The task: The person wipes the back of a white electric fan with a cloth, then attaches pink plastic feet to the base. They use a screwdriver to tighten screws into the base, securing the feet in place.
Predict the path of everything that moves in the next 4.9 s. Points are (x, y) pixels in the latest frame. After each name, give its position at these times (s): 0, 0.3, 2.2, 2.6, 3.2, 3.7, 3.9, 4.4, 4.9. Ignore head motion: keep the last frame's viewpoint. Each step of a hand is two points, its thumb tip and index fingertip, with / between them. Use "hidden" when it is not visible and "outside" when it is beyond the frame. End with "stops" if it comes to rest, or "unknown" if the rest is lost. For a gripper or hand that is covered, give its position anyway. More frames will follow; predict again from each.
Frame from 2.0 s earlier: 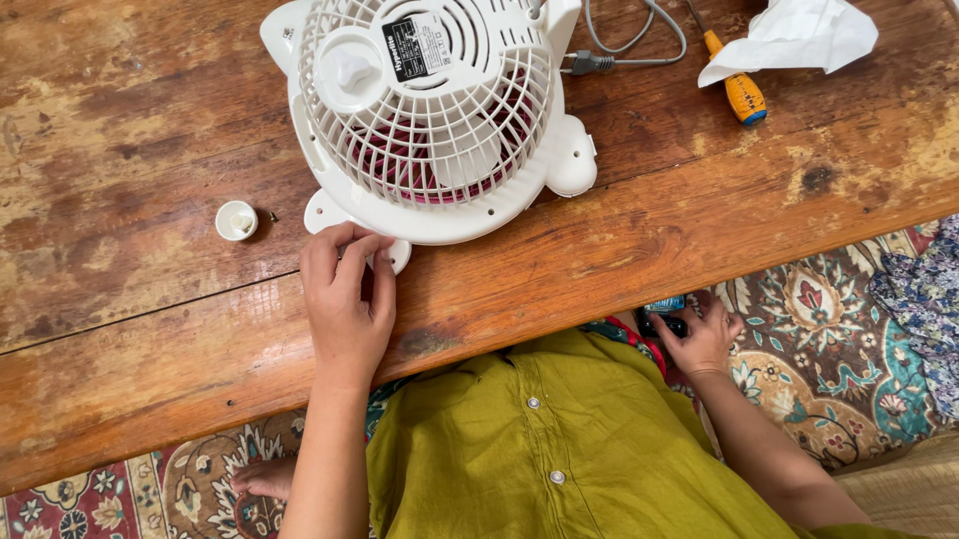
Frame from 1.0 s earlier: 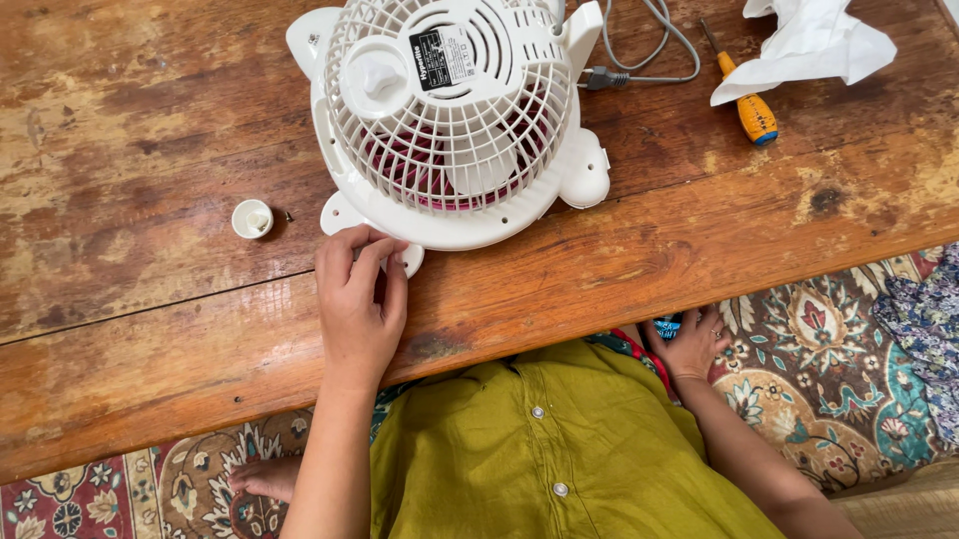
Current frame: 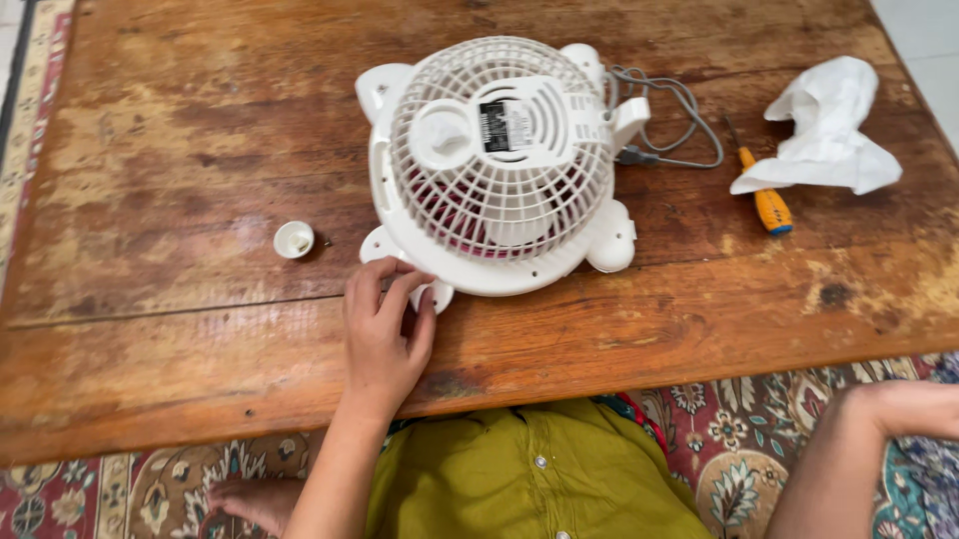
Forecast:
orange screwdriver with blue end: (764, 192) (759, 192) hidden (562, 231) (553, 226) (538, 231) (493, 226) (384, 187) (370, 183)
small metal screw: (327, 241) (327, 241) hidden (444, 285) (444, 288) (435, 295) (424, 294) (396, 252) (402, 254)
left hand: (427, 296)/(421, 278) (428, 299)/(409, 276) (348, 246)/(343, 239) (411, 283)/(402, 269) (410, 288)/(404, 274) (402, 297)/(396, 281) (393, 294)/(385, 277) (362, 259)/(365, 243) (364, 272)/(371, 241)
right hand: (786, 278)/(849, 265) (777, 225)/(838, 210) unknown

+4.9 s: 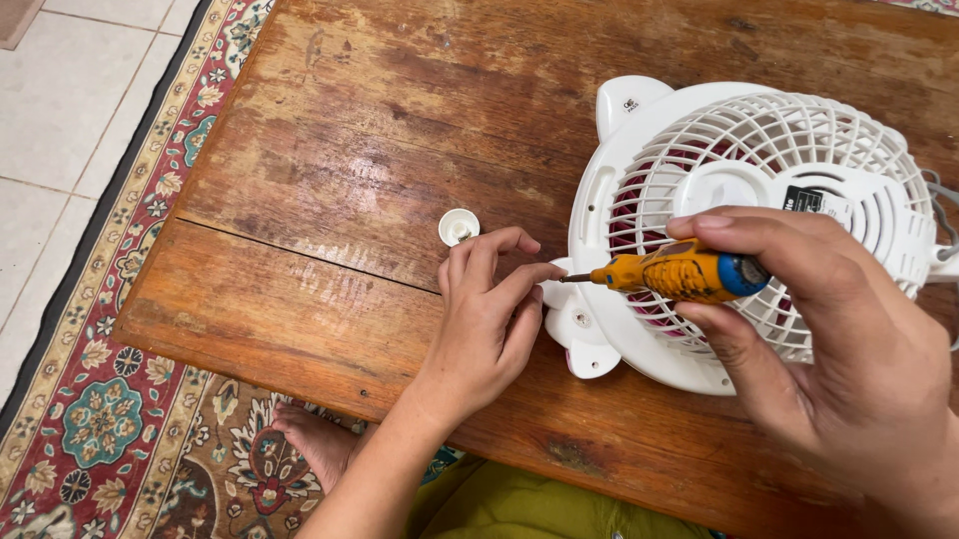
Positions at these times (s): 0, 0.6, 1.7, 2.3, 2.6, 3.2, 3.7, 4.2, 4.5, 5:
orange screwdriver with blue end: (665, 274) (652, 258) (672, 327) (654, 324) (650, 320) (640, 306) (644, 304) (644, 303) (653, 313) (661, 304)
small metal screw: (559, 280) (556, 274) (581, 322) (583, 320) (581, 318) (579, 311) (581, 326) (587, 333) (595, 328) (610, 318)
left hand: (534, 302)/(555, 274) (530, 301)/(552, 269) (555, 349)/(579, 315) (551, 359)/(579, 314) (550, 355)/(578, 310) (626, 340)/(609, 283) (626, 348)/(630, 248) (634, 343)/(640, 261) (624, 334)/(629, 268) (621, 331)/(621, 267)
right hand: (685, 315)/(721, 226) (676, 305)/(707, 214) (700, 367)/(726, 297) (668, 367)/(686, 286) (666, 368)/(672, 279) (661, 354)/(656, 258) (666, 350)/(669, 270) (649, 332)/(661, 274) (685, 373)/(658, 295) (686, 354)/(650, 275)

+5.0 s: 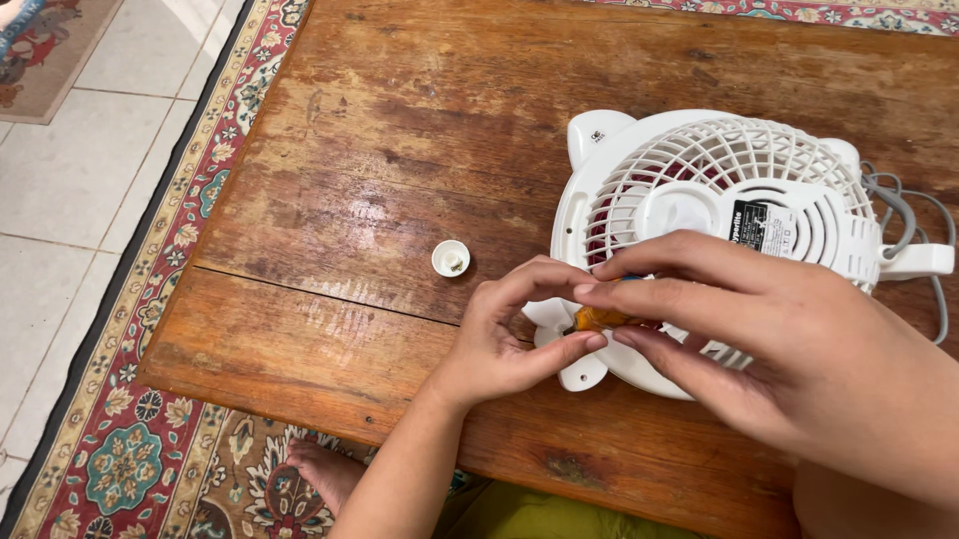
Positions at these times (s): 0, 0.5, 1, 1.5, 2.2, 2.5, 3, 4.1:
orange screwdriver with blue end: (607, 316) (619, 319) (609, 319) (597, 318) (612, 292) (710, 236) (668, 219) (526, 249)
small white plastic cap: (450, 258) (450, 258) (450, 258) (450, 258) (450, 258) (450, 258) (467, 263) (477, 261)
left hand: (595, 344)/(590, 286) (594, 341)/(589, 277) (590, 349)/(582, 276) (585, 350)/(581, 274) (493, 255)/(483, 217) (425, 233)/(414, 215) (473, 288)/(463, 243) (470, 286)/(498, 236)
right hand: (632, 358)/(595, 292) (634, 355)/(612, 294) (624, 365)/(593, 290) (622, 363)/(581, 291) (609, 336)/(608, 255) (723, 256)/(756, 166) (677, 225)/(724, 148) (521, 273)/(533, 227)

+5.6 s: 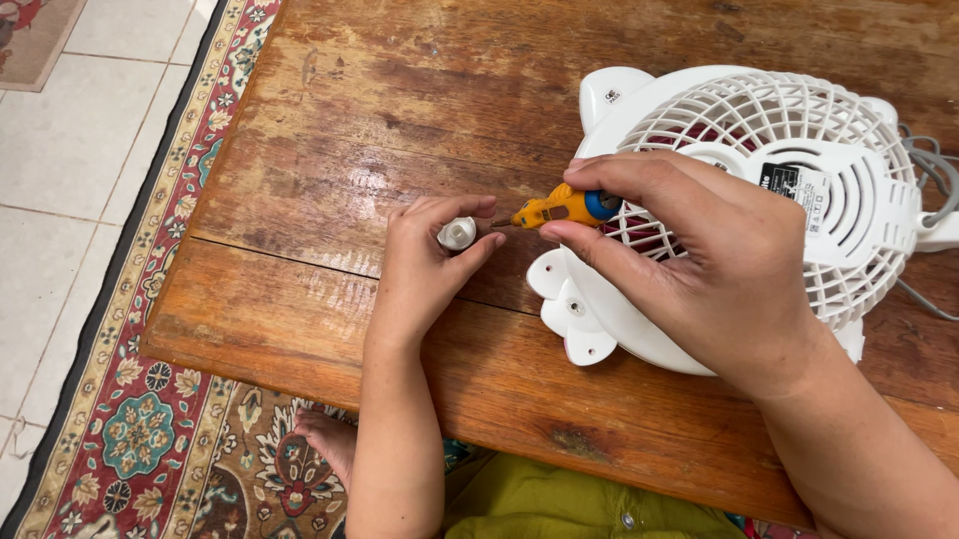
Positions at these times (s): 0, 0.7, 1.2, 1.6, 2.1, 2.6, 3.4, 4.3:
orange screwdriver with blue end: (554, 211) (571, 196) (568, 201) (561, 201) (539, 216) (511, 221) (631, 153) (657, 115)
small metal screw: hidden (439, 181) (442, 181) (443, 180) (445, 178) (433, 174) (471, 182) (467, 187)
left hand: (498, 237)/(490, 204) (426, 186)/(425, 169) (427, 183)/(431, 170) (429, 185)/(432, 170) (430, 184)/(432, 169) (422, 181)/(423, 167) (462, 190)/(465, 174) (459, 205)/(461, 177)
right hand: (554, 235)/(581, 179) (593, 225)/(654, 160) (590, 232)/(648, 172) (576, 237)/(638, 176) (547, 265)/(597, 211) (558, 283)/(553, 256) (679, 163)/(732, 84) (728, 99)/(759, 20)

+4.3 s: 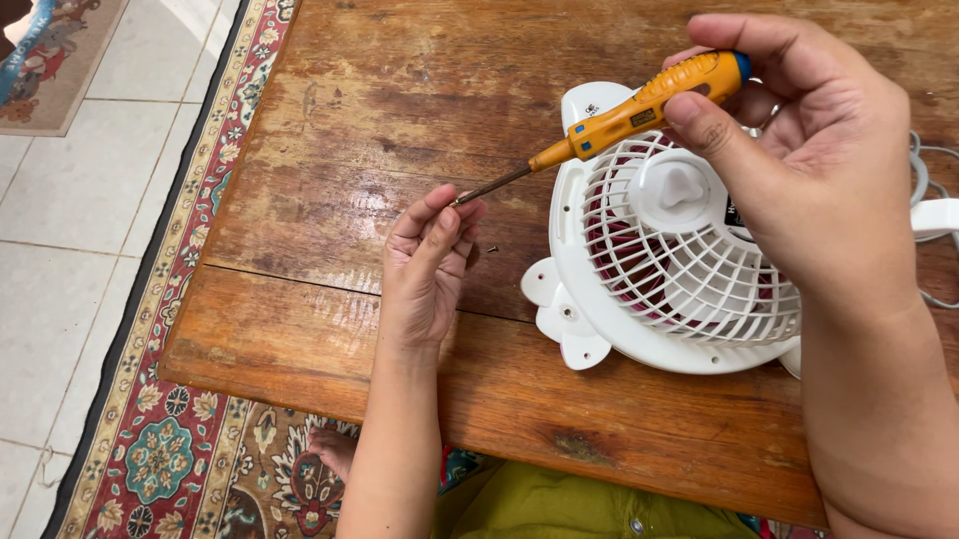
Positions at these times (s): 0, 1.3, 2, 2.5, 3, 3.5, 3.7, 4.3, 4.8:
orange screwdriver with blue end: (617, 124) (642, 194) (621, 202) (618, 210) (584, 242) (572, 248) (576, 260) (600, 277) (600, 259)
small metal screw: (454, 202) (531, 274) (528, 273) (533, 274) (534, 276) (533, 279) (535, 280) (548, 297) (546, 298)
left hand: (447, 219)/(448, 193) (521, 258)/(523, 252) (523, 270)/(528, 261) (526, 271)/(530, 256) (527, 275)/(532, 256) (529, 278)/(531, 258) (529, 278)/(531, 259) (538, 301)/(540, 273) (538, 302)/(541, 273)
right hand: (681, 105)/(702, 31) (690, 176)/(684, 108) (657, 188)/(643, 127) (646, 208)/(628, 144) (610, 272)/(581, 201) (594, 281)/(570, 208) (574, 290)/(566, 215) (605, 303)/(603, 241) (641, 288)/(594, 220)

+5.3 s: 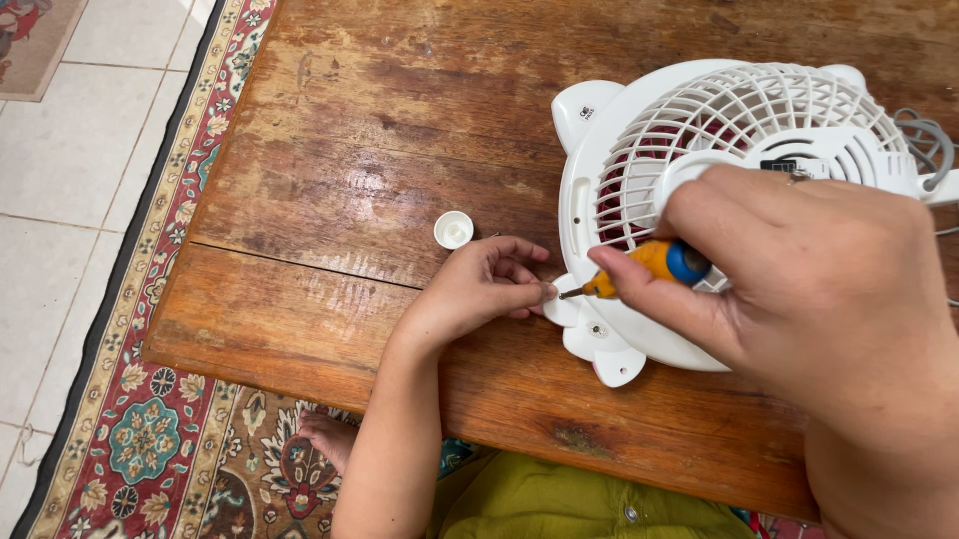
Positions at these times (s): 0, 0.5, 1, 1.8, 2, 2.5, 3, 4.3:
orange screwdriver with blue end: (638, 268) (615, 260) (614, 264) (613, 261) (608, 265) (613, 272) (619, 251) (625, 270)
left hand: (544, 294)/(546, 261) (546, 292)/(546, 259) (544, 292)/(547, 258) (546, 293)/(546, 258) (545, 293)/(545, 257) (545, 293)/(544, 257) (543, 292)/(544, 255) (547, 289)/(558, 283)
right hand: (618, 263)/(681, 242) (636, 298)/(598, 214) (637, 289)/(600, 214) (634, 294)/(597, 216) (618, 300)/(582, 223) (631, 300)/(604, 237) (610, 286)/(632, 222) (636, 310)/(616, 242)

